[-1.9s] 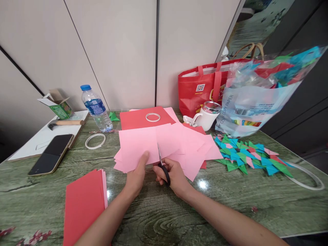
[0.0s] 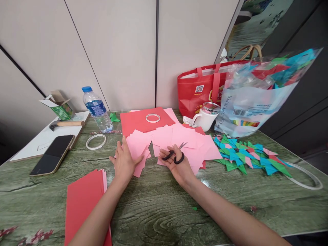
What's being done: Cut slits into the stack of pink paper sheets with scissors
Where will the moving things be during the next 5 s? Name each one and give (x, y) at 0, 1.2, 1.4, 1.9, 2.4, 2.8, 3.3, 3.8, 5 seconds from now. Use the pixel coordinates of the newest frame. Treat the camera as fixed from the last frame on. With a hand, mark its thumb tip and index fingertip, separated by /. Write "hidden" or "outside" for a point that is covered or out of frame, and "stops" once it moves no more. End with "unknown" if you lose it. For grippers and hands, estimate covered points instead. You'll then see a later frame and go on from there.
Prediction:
black-handled scissors: (176, 154) (180, 153) (179, 152) (168, 165) (156, 179) (158, 174) stops
creased pink paper sheet: (163, 138) (156, 143) (156, 147) (132, 138) (135, 139) (136, 144) (132, 146) stops
left hand: (142, 154)/(124, 137) (151, 154)/(150, 145) (154, 158)/(154, 150) (140, 145)/(139, 141) (144, 147)/(145, 144) (149, 151)/(153, 156) (147, 153)/(146, 154) (149, 154)/(149, 155) (150, 154)/(151, 164)
right hand: (175, 145)/(169, 148) (171, 149)/(175, 143) (171, 149)/(174, 144) (157, 167)/(158, 156) (147, 190)/(146, 180) (148, 183)/(149, 175) (148, 180)/(150, 172) (148, 183)/(150, 172) (149, 189)/(152, 173)

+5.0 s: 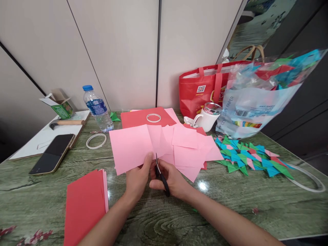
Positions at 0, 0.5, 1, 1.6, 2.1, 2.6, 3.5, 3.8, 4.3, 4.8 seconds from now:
left hand: (151, 154)/(152, 164) (150, 154)/(149, 155) (151, 154)/(149, 154) (151, 154)/(150, 155) (149, 153)/(148, 154) (147, 153)/(139, 148) (147, 153)/(139, 149) (148, 153)/(144, 151) (148, 153)/(148, 157) (149, 154)/(145, 153)
right hand: (151, 189)/(153, 173) (150, 185)/(153, 174) (150, 184)/(152, 174) (150, 180)/(152, 176) (150, 180)/(152, 177) (150, 184)/(154, 172) (150, 183)/(152, 171) (150, 181)/(151, 171) (150, 179)/(152, 172) (151, 177)/(153, 173)

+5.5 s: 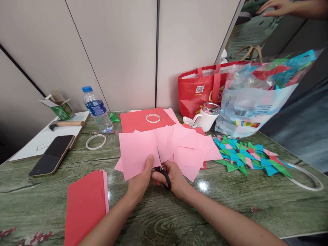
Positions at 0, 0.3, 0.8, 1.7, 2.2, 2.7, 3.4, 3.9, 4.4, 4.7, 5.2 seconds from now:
black-handled scissors: (163, 171) (163, 171) (158, 178) (177, 153) (169, 161) (159, 175) (159, 172) stops
creased pink paper sheet: (140, 152) (140, 153) (129, 142) (147, 160) (137, 154) (129, 148) (131, 150) stops
pink paper square: hidden hidden hidden (168, 134) (163, 136) (158, 138) (160, 139) stops
left hand: (151, 156)/(151, 160) (151, 156)/(150, 159) (140, 149)/(138, 148) (144, 150)/(146, 142) unknown
right hand: (151, 176)/(155, 174) (151, 176)/(156, 174) (149, 190)/(150, 180) (167, 151)/(167, 149) (159, 160)/(159, 157) (149, 185)/(147, 173) (149, 180)/(148, 171) (149, 179)/(149, 172) stops

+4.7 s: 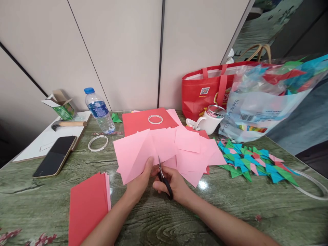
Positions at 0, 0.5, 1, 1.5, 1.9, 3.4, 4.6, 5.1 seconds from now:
creased pink paper sheet: (135, 155) (136, 155) (137, 156) (137, 157) (140, 157) (143, 159) (143, 157) (144, 156)
pink paper square: (164, 143) (164, 144) (165, 145) (166, 146) (167, 146) (174, 148) (174, 145) (181, 145)
left hand: (152, 158)/(150, 158) (151, 158)/(149, 158) (153, 160)/(148, 158) (152, 159)/(153, 162) (154, 161)/(150, 160) (157, 163)/(152, 159) (156, 163)/(157, 169) unknown
right hand: (152, 187)/(153, 179) (152, 185)/(153, 180) (153, 189)/(154, 178) (153, 184)/(154, 181) (152, 187)/(155, 178) (154, 182)/(161, 182) (154, 178)/(160, 178) (154, 178)/(161, 179)

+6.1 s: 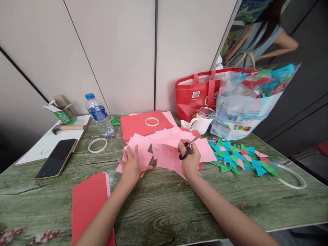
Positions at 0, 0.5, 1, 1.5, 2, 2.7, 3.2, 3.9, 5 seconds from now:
black-handled scissors: (189, 147) (191, 146) (177, 151) (178, 152) (159, 159) (186, 129) (173, 151) (172, 153) (185, 138)
pink paper square: (169, 146) (171, 137) (172, 136) (172, 138) (173, 140) (173, 131) (185, 140) (185, 140) hidden
pink paper rectangle: hidden (156, 144) (147, 146) (147, 147) (138, 144) (140, 148) (148, 148) (156, 158) (145, 146)
left hand: (150, 166)/(137, 146) (145, 162)/(135, 147) (142, 159)/(135, 147) (141, 158)/(135, 146) (137, 151)/(132, 145) (129, 149)/(133, 148) (135, 153)/(130, 142) (134, 146)/(140, 149) (147, 152)/(144, 145)
right hand: (181, 143)/(183, 141) (184, 143)/(189, 139) (170, 151)/(173, 147) (171, 151)/(174, 147) (156, 164)/(157, 155) (184, 132)/(185, 128) (164, 150)/(164, 147) (168, 159)/(161, 147) (176, 141)/(177, 135)

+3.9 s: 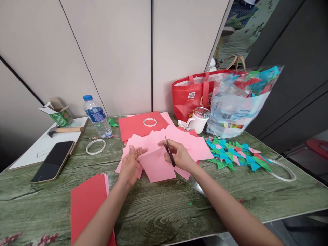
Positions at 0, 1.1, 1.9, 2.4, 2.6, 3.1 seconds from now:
black-handled scissors: (170, 152) (182, 136) (154, 179) (155, 179) stops
pink paper rectangle: (155, 157) (144, 145) (138, 144) (140, 148) (141, 150) (142, 151)
left hand: (133, 146)/(139, 149) (146, 151)/(142, 145) (141, 148)/(142, 143) unknown
right hand: (167, 157)/(159, 146) (174, 139)/(175, 134) (145, 194)/(146, 182) (146, 191)/(146, 179) (147, 187)/(146, 175) (146, 186)/(146, 176)

